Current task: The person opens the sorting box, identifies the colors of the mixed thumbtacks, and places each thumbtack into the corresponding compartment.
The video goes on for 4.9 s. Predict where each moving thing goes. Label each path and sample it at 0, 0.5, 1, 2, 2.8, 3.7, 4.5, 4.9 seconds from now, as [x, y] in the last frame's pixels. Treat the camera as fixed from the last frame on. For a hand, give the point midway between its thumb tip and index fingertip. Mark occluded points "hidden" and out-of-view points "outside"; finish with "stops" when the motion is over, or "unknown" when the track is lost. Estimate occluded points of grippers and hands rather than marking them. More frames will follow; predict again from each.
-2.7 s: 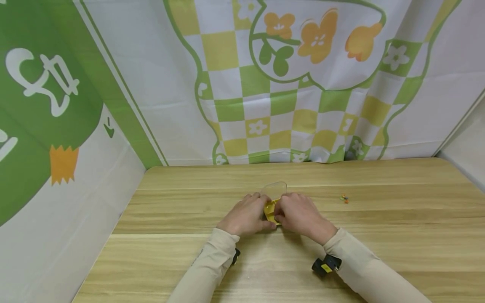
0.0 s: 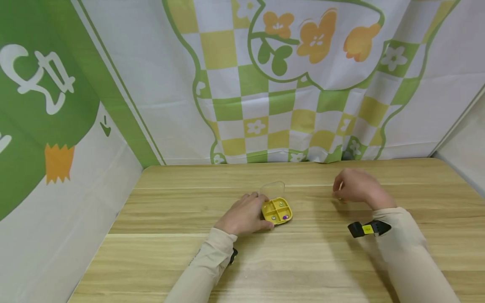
pinkish-orange thumbtack: hidden hidden hidden hidden [335, 195] [324, 192] [306, 197] [295, 200]
right hand: [324, 194] [331, 198] [334, 200] [335, 201] [326, 193] [315, 189] [299, 195] [289, 198]

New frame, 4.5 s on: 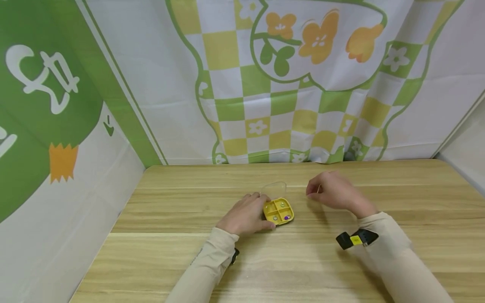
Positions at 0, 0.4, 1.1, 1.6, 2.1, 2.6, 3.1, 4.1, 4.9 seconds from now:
pinkish-orange thumbtack: [308, 197] [297, 200] [282, 205] [275, 207] stops
right hand: [300, 196] [291, 198] [274, 203] [267, 205] stops

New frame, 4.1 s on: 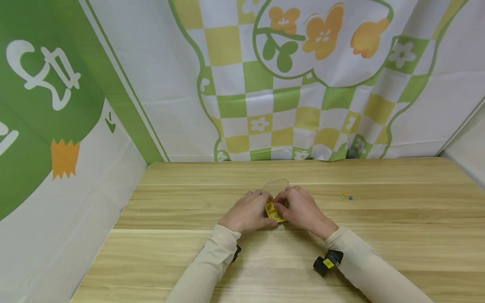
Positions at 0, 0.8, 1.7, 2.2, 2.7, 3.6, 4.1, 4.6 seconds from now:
right hand: [267, 203] [268, 203] [287, 198] [299, 196] [318, 191] [341, 195] [346, 196] [348, 195]

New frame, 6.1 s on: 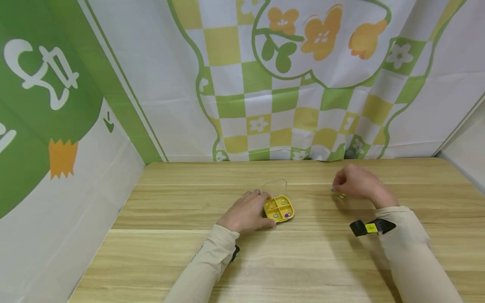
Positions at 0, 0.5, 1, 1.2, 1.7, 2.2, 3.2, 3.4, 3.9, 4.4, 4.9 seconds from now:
blue thumbtack: [333, 190] [323, 190] [308, 195] [304, 197] [292, 204] [283, 209] [276, 215] stops
right hand: [324, 189] [315, 189] [301, 194] [297, 196] [286, 202] [278, 209] [270, 214] stops

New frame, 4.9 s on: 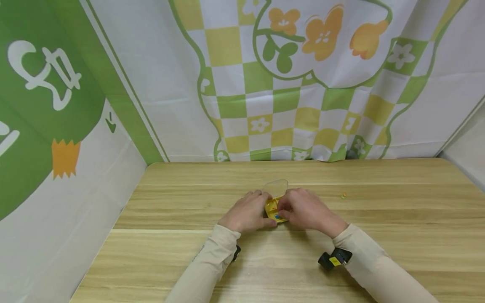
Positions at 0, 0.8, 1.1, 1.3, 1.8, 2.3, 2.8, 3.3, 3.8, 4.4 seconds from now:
right hand: [272, 211] [286, 205] [293, 203] [296, 202] [306, 199] [317, 191] [323, 190] [328, 191] [335, 195] [337, 195]

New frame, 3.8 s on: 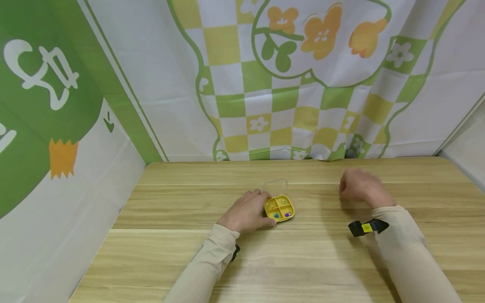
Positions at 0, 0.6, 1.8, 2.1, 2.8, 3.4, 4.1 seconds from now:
green thumbtack: hidden hidden [319, 191] [315, 190] [303, 193] [295, 197] [289, 200]
right hand: [334, 194] [336, 195] [312, 190] [308, 190] [296, 192] [288, 195] [282, 198]

